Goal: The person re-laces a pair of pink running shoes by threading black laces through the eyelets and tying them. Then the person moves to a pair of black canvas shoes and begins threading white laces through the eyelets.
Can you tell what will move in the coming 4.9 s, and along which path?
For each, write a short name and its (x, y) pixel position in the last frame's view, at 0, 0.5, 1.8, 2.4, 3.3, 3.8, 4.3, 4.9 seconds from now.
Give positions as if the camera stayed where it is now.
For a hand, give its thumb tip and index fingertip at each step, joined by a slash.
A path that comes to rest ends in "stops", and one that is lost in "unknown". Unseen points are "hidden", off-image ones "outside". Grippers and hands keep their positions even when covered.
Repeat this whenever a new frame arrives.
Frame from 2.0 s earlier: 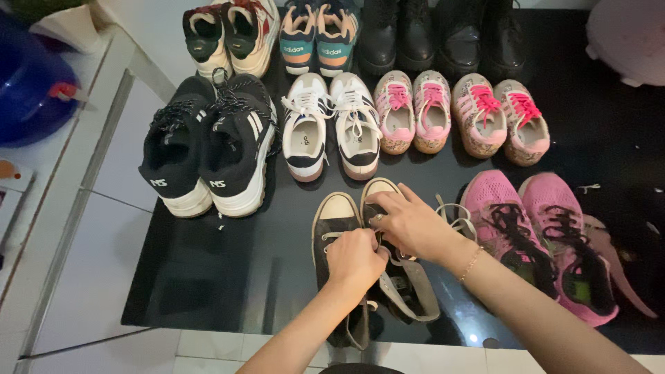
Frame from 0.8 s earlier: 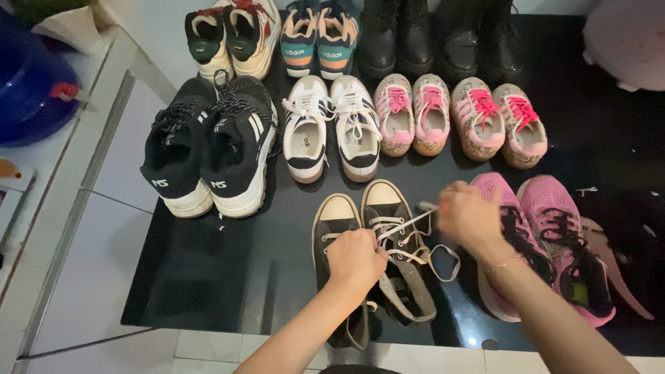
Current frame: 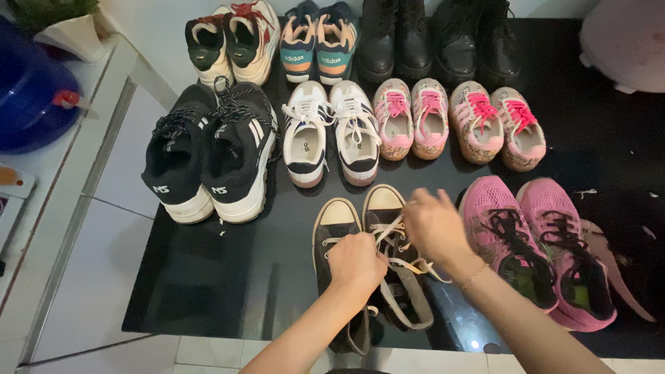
black canvas high-top shoe: (397, 258) (397, 256) (389, 264) (387, 265) (397, 266) (398, 269) stops
white shoelace: (401, 244) (412, 241) (401, 251) (405, 252) (396, 246) (401, 233) (418, 230) (417, 239)
left hand: (377, 253)/(369, 255) (379, 252)/(370, 254) (368, 249)/(361, 223) (375, 247)/(366, 246) (379, 246)/(391, 241) (362, 203)/(356, 208) (396, 242)/(415, 231) (408, 253)/(407, 247)
right hand: (407, 217)/(407, 216) (483, 208)/(486, 208) (410, 258)/(416, 248) (407, 224)/(410, 216) (396, 267)/(410, 270) (417, 259)/(428, 240) (414, 262)/(421, 237) (415, 258)/(423, 235)

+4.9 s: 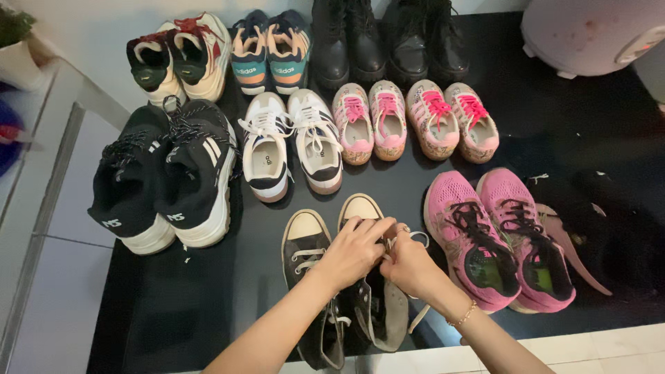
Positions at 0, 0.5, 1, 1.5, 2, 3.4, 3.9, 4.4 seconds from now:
white shoelace: (387, 242) (352, 230) (331, 240) (325, 233) (342, 237) (357, 240) (365, 244) (365, 244)
left hand: (379, 257)/(378, 252) (298, 203)/(298, 197) (260, 199)/(253, 188) (378, 274)/(381, 262) (302, 210)/(300, 211) (360, 261)/(327, 221) (364, 262)/(327, 220) (357, 257)/(319, 217)
right hand: (387, 261)/(393, 237) (393, 265)/(395, 244) (389, 267)/(381, 253) (390, 278)/(394, 254) (399, 278)/(399, 254) (388, 242)/(396, 244) (385, 247)/(404, 253) (388, 246)/(408, 255)

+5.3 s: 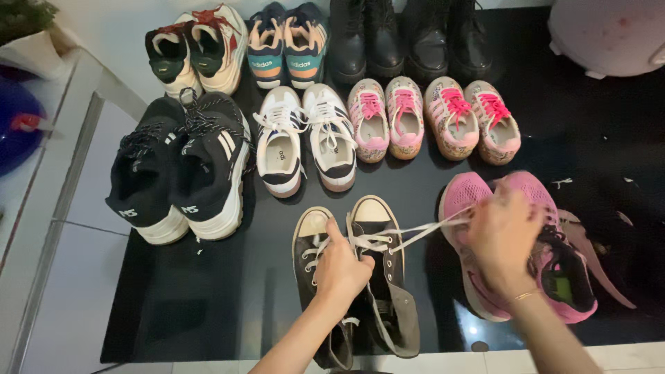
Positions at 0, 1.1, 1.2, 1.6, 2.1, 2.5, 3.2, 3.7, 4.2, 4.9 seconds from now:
white shoelace: (400, 237) (375, 242) (379, 241) (365, 251) (382, 247) (396, 250) (384, 253) (373, 252) (369, 246) (386, 245)
left hand: (365, 260)/(325, 218) (362, 256)/(335, 219) (367, 254)/(365, 245) (360, 286)/(344, 293) (344, 247)/(341, 242) (357, 276)/(356, 277) (369, 265)/(358, 274) (363, 258)/(355, 263) stops
right hand: (473, 210)/(480, 207) (388, 223)/(391, 219) (397, 216)/(401, 213) (382, 271)/(388, 264) (447, 243)/(447, 247) (466, 227)/(459, 220) (381, 236)/(383, 232) (371, 255)/(372, 248) (368, 261)/(372, 250) (412, 246)/(414, 229)

